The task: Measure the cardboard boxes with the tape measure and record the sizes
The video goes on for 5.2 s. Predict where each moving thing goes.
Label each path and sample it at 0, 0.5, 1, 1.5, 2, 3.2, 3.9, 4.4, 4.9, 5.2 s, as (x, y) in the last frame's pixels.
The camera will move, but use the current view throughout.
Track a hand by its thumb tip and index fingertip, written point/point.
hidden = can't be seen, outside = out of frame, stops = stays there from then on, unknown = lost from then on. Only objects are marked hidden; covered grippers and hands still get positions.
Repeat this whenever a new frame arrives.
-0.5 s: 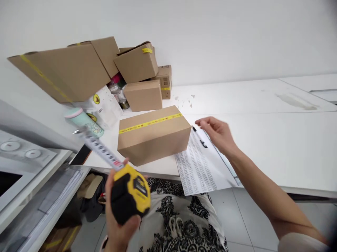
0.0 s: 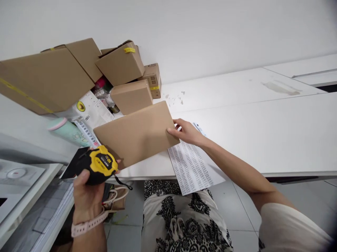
yellow and black tape measure: (98, 165) (111, 131) (131, 124) (125, 127) stops
cardboard box with yellow tape strip: (138, 134) (140, 127) stops
black and white pen: (191, 137) (193, 134) (191, 133) (199, 126) (202, 114) (201, 118) stops
left hand: (92, 167)/(95, 151) (122, 129)/(111, 117) (137, 132)/(131, 115) (188, 148)/(191, 146) (200, 146)/(192, 132) (197, 147)/(191, 136) stops
right hand: (169, 130)/(167, 124) (181, 118)/(183, 119) (196, 127)/(189, 127) (195, 124)/(194, 125) (187, 121)/(190, 123) (190, 126)/(194, 127) stops

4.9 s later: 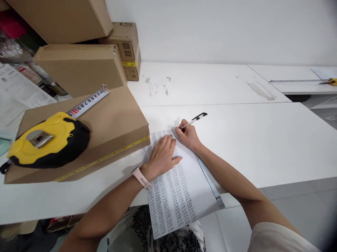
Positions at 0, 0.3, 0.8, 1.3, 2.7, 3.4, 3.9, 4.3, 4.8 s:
yellow and black tape measure: (48, 141) (48, 141) (48, 141) (48, 141) (48, 141) (48, 141) (57, 141) (38, 113) (58, 115)
black and white pen: (193, 121) (194, 121) (194, 121) (194, 120) (193, 120) (187, 137) (186, 141) (182, 130) (182, 130)
left hand: (182, 156)/(177, 142) (182, 157)/(177, 142) (182, 157)/(176, 142) (182, 157)/(175, 141) (181, 157)/(176, 141) (179, 151)/(179, 143) (83, 152)/outside (7, 106)/(18, 99) (30, 95)/(58, 108)
right hand: (176, 129)/(181, 131) (176, 129)/(181, 130) (177, 128)/(182, 130) (177, 129)/(182, 130) (178, 128)/(182, 130) (190, 130)/(180, 126) (192, 127)/(183, 120) (172, 111)/(162, 106) (134, 103)/(125, 97)

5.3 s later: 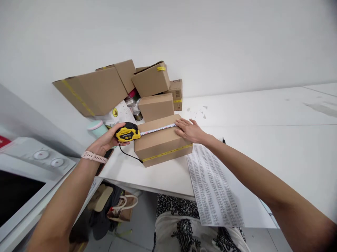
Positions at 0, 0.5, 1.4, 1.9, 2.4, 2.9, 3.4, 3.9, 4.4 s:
yellow and black tape measure: (127, 133) (114, 142) (114, 143) (133, 175) (177, 196) (188, 180) (192, 190) (159, 184) (128, 179)
left hand: (127, 124)/(131, 129) (112, 135)/(119, 139) (112, 135)/(118, 139) (121, 172)/(130, 165) (170, 200)/(176, 186) (182, 176)/(186, 164) (185, 183)/(187, 165) unknown
right hand: (176, 129)/(173, 124) (175, 131)/(177, 112) (174, 132)/(181, 110) unknown

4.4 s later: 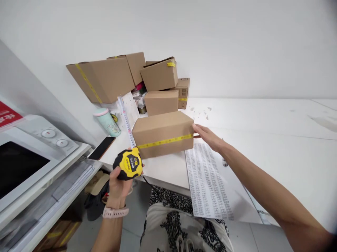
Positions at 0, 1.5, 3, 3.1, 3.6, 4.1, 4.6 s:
yellow and black tape measure: (128, 164) (175, 187) (156, 116) (157, 116) (153, 117) stops
black and white pen: (224, 162) hidden (225, 151) (227, 153) (234, 139) stops
left hand: (120, 165)/(128, 152) (172, 171)/(185, 173) (163, 117)/(162, 108) (167, 122)/(165, 108) (223, 172)/(222, 157) (221, 171)/(218, 154) (221, 170)/(218, 155)
right hand: (193, 124)/(185, 126) (166, 111)/(167, 112) (220, 147)/(223, 146) (224, 147)/(221, 145) (227, 131)/(222, 135) (215, 138)/(219, 140) (215, 140)/(219, 143)

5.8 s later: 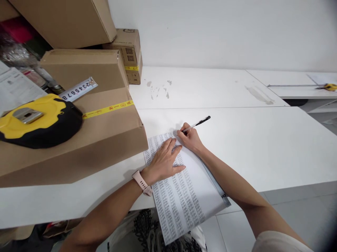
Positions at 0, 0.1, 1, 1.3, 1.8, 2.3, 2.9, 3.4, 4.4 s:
black and white pen: (195, 125) (195, 125) (195, 125) (195, 125) (196, 124) (195, 124) (196, 124) (196, 124) (190, 139)
right hand: (177, 132)/(182, 134) (177, 131)/(182, 134) (177, 132)/(182, 134) (177, 132)/(182, 134) (178, 132)/(183, 134) (178, 132)/(183, 134) (179, 132)/(183, 134) (180, 132)/(183, 133) (185, 129)/(180, 127)

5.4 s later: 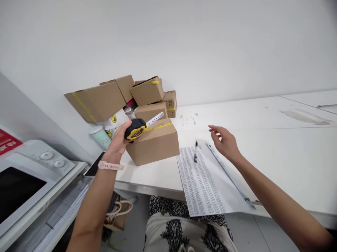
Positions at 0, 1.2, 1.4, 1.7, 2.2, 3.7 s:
yellow and black tape measure: hidden (113, 148) (108, 171) (98, 180) (152, 140) (88, 175)
cardboard box with yellow tape strip: (154, 142) (153, 142) (155, 148) (160, 159) stops
right hand: (213, 134)/(207, 128) (170, 130)/(169, 132) (180, 151)/(179, 138) (195, 163)/(196, 148) (200, 143)/(196, 138) (159, 132)/(164, 138)

